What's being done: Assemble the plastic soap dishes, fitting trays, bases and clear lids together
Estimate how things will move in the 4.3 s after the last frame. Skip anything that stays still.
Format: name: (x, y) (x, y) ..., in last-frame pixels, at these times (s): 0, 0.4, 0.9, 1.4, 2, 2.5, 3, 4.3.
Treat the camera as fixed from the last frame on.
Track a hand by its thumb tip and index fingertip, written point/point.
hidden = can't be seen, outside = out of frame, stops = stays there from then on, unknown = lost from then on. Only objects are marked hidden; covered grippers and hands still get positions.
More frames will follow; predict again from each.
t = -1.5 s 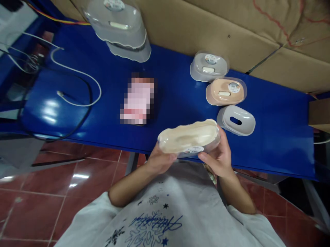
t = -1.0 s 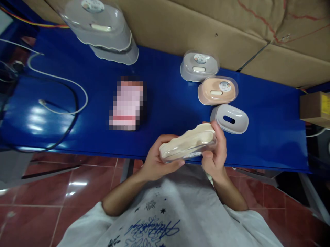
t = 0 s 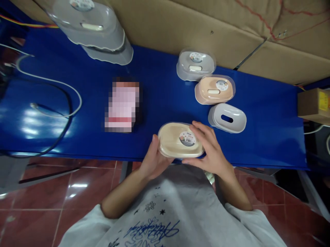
cream soap dish base: (178, 141) (176, 135) (153, 144) (173, 146) (162, 142) (151, 138) (183, 147) (171, 141)
clear lid with sticker: (181, 139) (189, 126) (180, 118) (183, 119) (183, 119) (183, 119) (183, 119) (173, 142)
grey slotted tray: (227, 118) (227, 118) (227, 118) (225, 118) (211, 138) (202, 146) (179, 149) (172, 144)
left hand: (154, 131)/(182, 131) (151, 127)/(177, 123) (132, 142)/(147, 132) (158, 145)/(166, 132) (141, 142)/(150, 129) (125, 143)/(134, 125) (164, 156)/(171, 140) (150, 143)/(170, 132)
right hand: (182, 163)/(190, 126) (191, 150)/(199, 118) (183, 134)/(188, 111) (217, 131)/(233, 108) (201, 152)/(224, 125) (193, 160)/(217, 133) (174, 165)/(192, 134) (182, 161)/(184, 143)

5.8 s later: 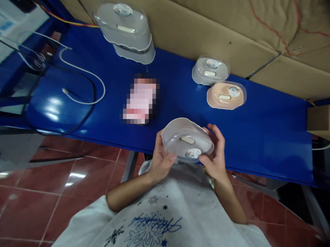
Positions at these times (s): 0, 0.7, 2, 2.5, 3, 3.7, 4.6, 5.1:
cream soap dish base: (188, 139) (216, 132) (253, 126) stops
clear lid with sticker: (188, 146) (220, 133) (271, 128) stops
grey slotted tray: (187, 136) (219, 135) (274, 135) stops
peach slotted tray: (226, 97) (226, 97) (197, 138) (182, 143) (179, 138) (183, 117) (187, 115) (187, 115)
clear lid with sticker: (228, 93) (228, 93) (201, 135) (189, 97) (191, 91) stops
cream soap dish base: (225, 97) (225, 97) hidden (183, 143) (181, 149) (178, 158) (180, 145) (184, 147)
grey slotted tray: (210, 73) (210, 73) (210, 73) (210, 73) (210, 73) (210, 73) (218, 86) (207, 145)
clear lid with sticker: (212, 68) (212, 68) (212, 68) (212, 68) (212, 68) (212, 68) (220, 81) (210, 137)
left hand: (178, 152)/(172, 131) (182, 145)/(178, 128) (189, 149)/(193, 133) (171, 156)/(172, 134) (175, 152)/(162, 123) (171, 171)/(167, 145) (174, 156)/(182, 149) (193, 170)/(176, 131)
right hand: (201, 158)/(211, 129) (217, 149)/(231, 126) (205, 151)/(210, 130) (190, 109)/(194, 94) (180, 159)/(172, 134) (184, 144)/(179, 120) (212, 98)/(220, 80) (202, 156)/(209, 110)

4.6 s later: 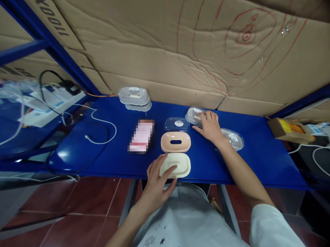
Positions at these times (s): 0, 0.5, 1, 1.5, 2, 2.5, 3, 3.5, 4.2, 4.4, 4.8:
cream soap dish base: (227, 140) (227, 140) (227, 140) (227, 140) (227, 140) (228, 138) (228, 136) (210, 159) (210, 165) (212, 169) (212, 173)
clear lid with sticker: (234, 138) (234, 138) (234, 138) (234, 138) (234, 138) (234, 138) (230, 132) (221, 150) (229, 124) stops
grey slotted tray: (234, 142) (234, 142) (234, 142) (234, 142) (234, 142) (234, 142) (229, 136) (209, 158) (211, 165) (225, 155) (231, 140)
grey slotted tray: (195, 117) (186, 153) (187, 180) (182, 167) (194, 173) (206, 142) (205, 138) stops
clear lid with sticker: (196, 114) (190, 150) (201, 125) (203, 120) stops
cream soap dish base: hidden hidden (185, 179) (183, 167) (194, 173) (207, 184) (208, 161) stops
left hand: (172, 178)/(176, 168) (185, 179)/(168, 150) (175, 161)/(173, 154) (163, 153)/(166, 152) (177, 166)/(184, 151) (218, 211)/(202, 169) (202, 175)/(213, 167) (217, 173)/(206, 149) (219, 185)/(213, 166) (222, 187)/(217, 162) (221, 193)/(210, 155)
right hand: (193, 125)/(195, 113) (189, 165)/(185, 133) (195, 132)/(196, 118) (184, 183)/(179, 146) (195, 197)/(193, 156) (206, 152)/(201, 135) (226, 141)/(232, 126) (225, 162)/(221, 134) (215, 187)/(207, 151) (227, 171)/(222, 143) (230, 148)/(230, 134)

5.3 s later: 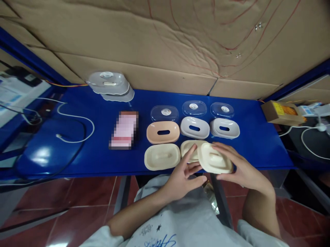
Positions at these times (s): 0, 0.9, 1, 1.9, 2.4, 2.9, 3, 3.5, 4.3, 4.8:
cream soap dish base: (215, 159) (230, 154) stops
peach slotted tray: (163, 132) (163, 132) (163, 132) (162, 135) (156, 160) (159, 162) (158, 163) (160, 161) (151, 162) (160, 179)
clear lid with sticker: (164, 113) (164, 113) (164, 113) (164, 113) (164, 113) (163, 115) (162, 116) (161, 128) (153, 165) (160, 184)
cream soap dish base: (162, 156) (160, 155) (160, 156) (151, 170) (155, 161) (157, 162) (156, 163) (158, 162) (147, 163) (156, 160)
left hand: (205, 179)/(198, 146) (151, 165)/(149, 156) (150, 166)/(147, 156) (137, 165)/(150, 155) (138, 156)/(156, 150) (144, 158)/(152, 153) (143, 157)/(152, 154) (143, 153)/(155, 152) (136, 176)/(149, 146) (155, 181)/(135, 172)
right hand: (217, 177)/(213, 149) (173, 170)/(165, 162) (168, 171)/(160, 166) (169, 147)/(161, 144) (170, 173)/(157, 174) (169, 128)/(163, 115) (166, 131)/(161, 116) (164, 134)/(161, 127) (168, 177)/(164, 151) (174, 165)/(172, 157)

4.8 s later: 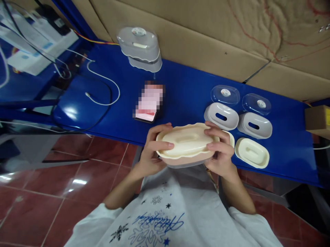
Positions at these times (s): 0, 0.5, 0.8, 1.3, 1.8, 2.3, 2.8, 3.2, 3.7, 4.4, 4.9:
peach slotted tray: (187, 160) (178, 133) (186, 101) (182, 79) stops
clear lid with sticker: (187, 165) (179, 129) (187, 96) (184, 75) stops
cream soap dish base: (187, 141) (187, 113) (187, 100) (183, 79) stops
grey slotted tray: (222, 117) (222, 117) (222, 117) (222, 117) (222, 117) (224, 116) (193, 136) (191, 137) (188, 144) (189, 143) (193, 143)
clear lid with sticker: (225, 95) (225, 95) (225, 95) (225, 95) (225, 95) (225, 95) (225, 95) (224, 95) (206, 119) (190, 139) (194, 141)
cream soap dish base: (230, 140) (230, 140) (230, 140) (230, 140) (220, 142) (194, 141) (195, 135) (192, 137) (189, 143) (190, 142) (191, 142)
left hand: (177, 160)/(160, 146) (165, 123)/(175, 128) (163, 116)/(175, 115) (190, 144)/(189, 136) (181, 141)/(186, 133) (171, 127)/(192, 130) (176, 125)/(190, 125) (180, 133)/(182, 124) (177, 134)/(182, 132) (183, 133)/(188, 134) (178, 126)/(192, 129)
right hand: (198, 150)/(207, 142) (188, 147)/(184, 120) (188, 113)/(191, 89) (190, 94)/(189, 70) (204, 154)/(198, 143) (217, 131)/(216, 118) (197, 153)/(188, 144) (221, 111)/(219, 95) (204, 132)/(206, 111) (191, 160)/(188, 134) (193, 163)/(192, 135)

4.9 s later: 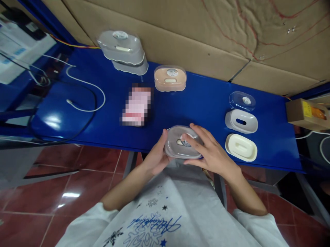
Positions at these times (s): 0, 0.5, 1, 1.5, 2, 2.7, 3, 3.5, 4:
cream soap dish base: (241, 148) (241, 148) (241, 148) (241, 148) (241, 148) (241, 148) (241, 148) (241, 144) (213, 143)
grey slotted tray: (183, 143) (186, 146) (184, 146) (180, 145) (185, 144) (197, 116) (197, 101) stops
clear lid with sticker: (185, 141) (188, 145) (185, 146) (185, 147) (183, 143) (197, 113) (198, 97) stops
cream soap dish base: (180, 142) (184, 145) (182, 145) (185, 144) (187, 143) (197, 116) (198, 101) stops
left hand: (167, 128)/(182, 129) (170, 127)/(185, 130) (168, 132)/(186, 136) (185, 166)/(184, 131) (160, 135)/(172, 135) (167, 125)/(177, 124) (177, 135)/(188, 132) (195, 138)/(206, 138) (204, 134)/(210, 130)
right hand: (185, 163)/(181, 136) (188, 166)/(185, 143) (186, 163)/(183, 144) (190, 156)/(189, 149) (189, 164)/(211, 143) (201, 127)/(200, 114) (212, 125)/(210, 108) (233, 153)/(231, 149) (241, 130)/(239, 121)

